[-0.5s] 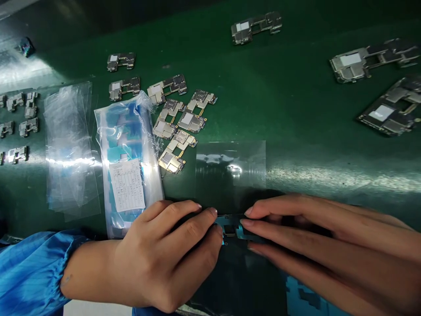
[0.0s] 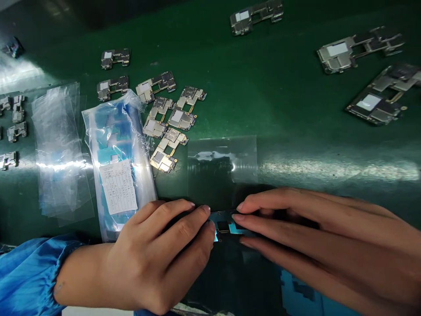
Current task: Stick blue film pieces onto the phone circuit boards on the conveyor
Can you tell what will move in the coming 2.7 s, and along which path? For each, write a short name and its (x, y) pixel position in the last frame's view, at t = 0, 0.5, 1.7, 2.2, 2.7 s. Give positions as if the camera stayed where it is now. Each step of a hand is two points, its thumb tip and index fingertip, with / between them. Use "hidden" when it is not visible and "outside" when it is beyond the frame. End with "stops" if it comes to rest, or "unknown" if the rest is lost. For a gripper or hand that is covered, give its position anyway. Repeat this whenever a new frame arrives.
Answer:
phone circuit board with blue film: (223, 226) (224, 225) (234, 226) stops

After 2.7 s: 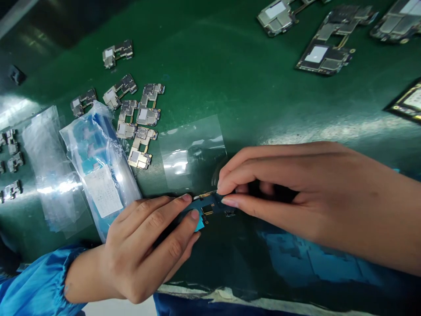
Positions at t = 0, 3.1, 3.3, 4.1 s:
left hand: (187, 230)/(191, 220) (193, 244)/(196, 220) (199, 257)/(199, 224) (210, 271)/(207, 219)

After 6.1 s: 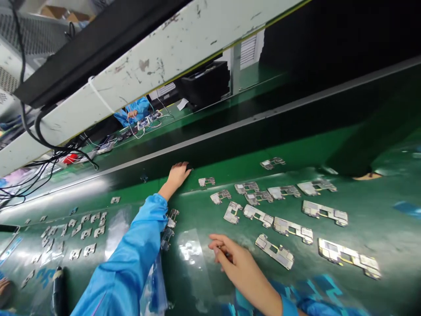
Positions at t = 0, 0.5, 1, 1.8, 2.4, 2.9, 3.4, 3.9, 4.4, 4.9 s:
phone circuit board with blue film: (188, 166) (197, 165) (207, 165) stops
phone circuit board: (207, 182) (204, 178) (199, 281) outside outside (206, 278) (224, 282) (211, 256) (211, 255) (195, 255)
clear plastic backing sheet: (193, 259) (193, 259) (193, 259) (159, 274) (120, 250) hidden hidden hidden hidden hidden
sheet of blue film pieces: hidden hidden hidden hidden hidden (274, 314) (262, 314) (221, 288) (211, 287) (179, 300)
left hand: (194, 170)/(192, 164) (202, 183)/(202, 178) (194, 292)/(194, 278) outside outside (210, 303)/(208, 281) (226, 311)/(229, 301) (227, 306)/(213, 266) (225, 313)/(208, 262) (195, 298)/(183, 262)
right hand: (213, 248)/(208, 241) (218, 240)/(212, 235) (231, 287)/(227, 280) (160, 289)/(153, 266) outside/(106, 290) outside outside outside (234, 310)/(222, 282) (204, 310)/(205, 292)

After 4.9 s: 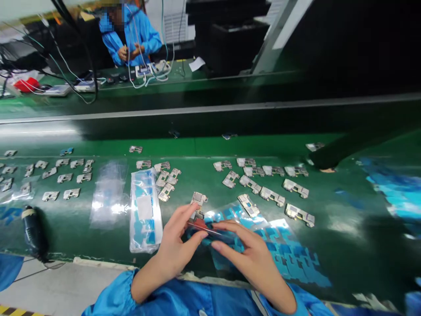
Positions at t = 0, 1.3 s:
phone circuit board: (198, 205) (193, 195)
sheet of blue film pieces: (207, 230) (202, 211)
left hand: (204, 232)/(200, 205) (196, 227)/(193, 198)
right hand: (215, 239)/(212, 228) (281, 223)/(281, 224)

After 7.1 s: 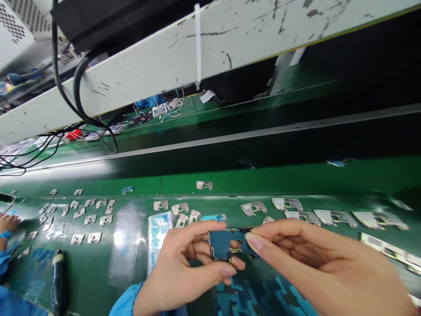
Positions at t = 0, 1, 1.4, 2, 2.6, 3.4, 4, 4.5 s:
phone circuit board: (230, 245) (230, 247) (224, 246) (222, 247) (208, 242) (202, 244) stops
blue film piece: (227, 241) (228, 243) (223, 242) (223, 244) (206, 240) (203, 247) (201, 246) (203, 244)
left hand: (238, 275)/(228, 229) (225, 238)/(222, 231) (229, 244)/(218, 241) (218, 233)/(202, 243) (202, 240)/(188, 228) (195, 241)/(192, 247) (196, 235)/(191, 243) (194, 234)/(191, 243)
right hand: (247, 235)/(250, 237) (244, 240)/(245, 245) (239, 240)/(238, 247) (249, 227)/(227, 228) (217, 248)/(215, 229) (209, 255)/(200, 240) (207, 258)/(199, 248) (212, 256)/(204, 248)

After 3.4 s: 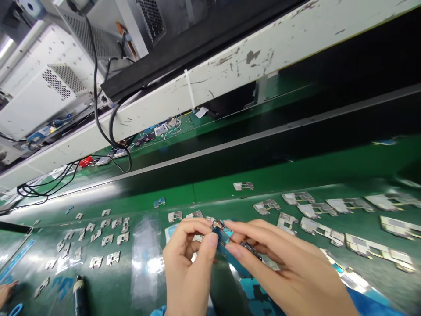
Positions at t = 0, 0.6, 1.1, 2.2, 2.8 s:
phone circuit board: (221, 233) (220, 235) (221, 232) (220, 255) (228, 198)
blue film piece: (222, 235) (220, 235) (222, 233) (218, 255) (227, 198)
left hand: (214, 229)/(212, 237) (214, 226)/(211, 235) (212, 226)/(211, 236) (183, 226)/(217, 250) outside
right hand: (228, 241)/(219, 230) (227, 245)/(218, 236) (231, 240)/(223, 235) (227, 251)/(217, 242) (222, 194)/(224, 187)

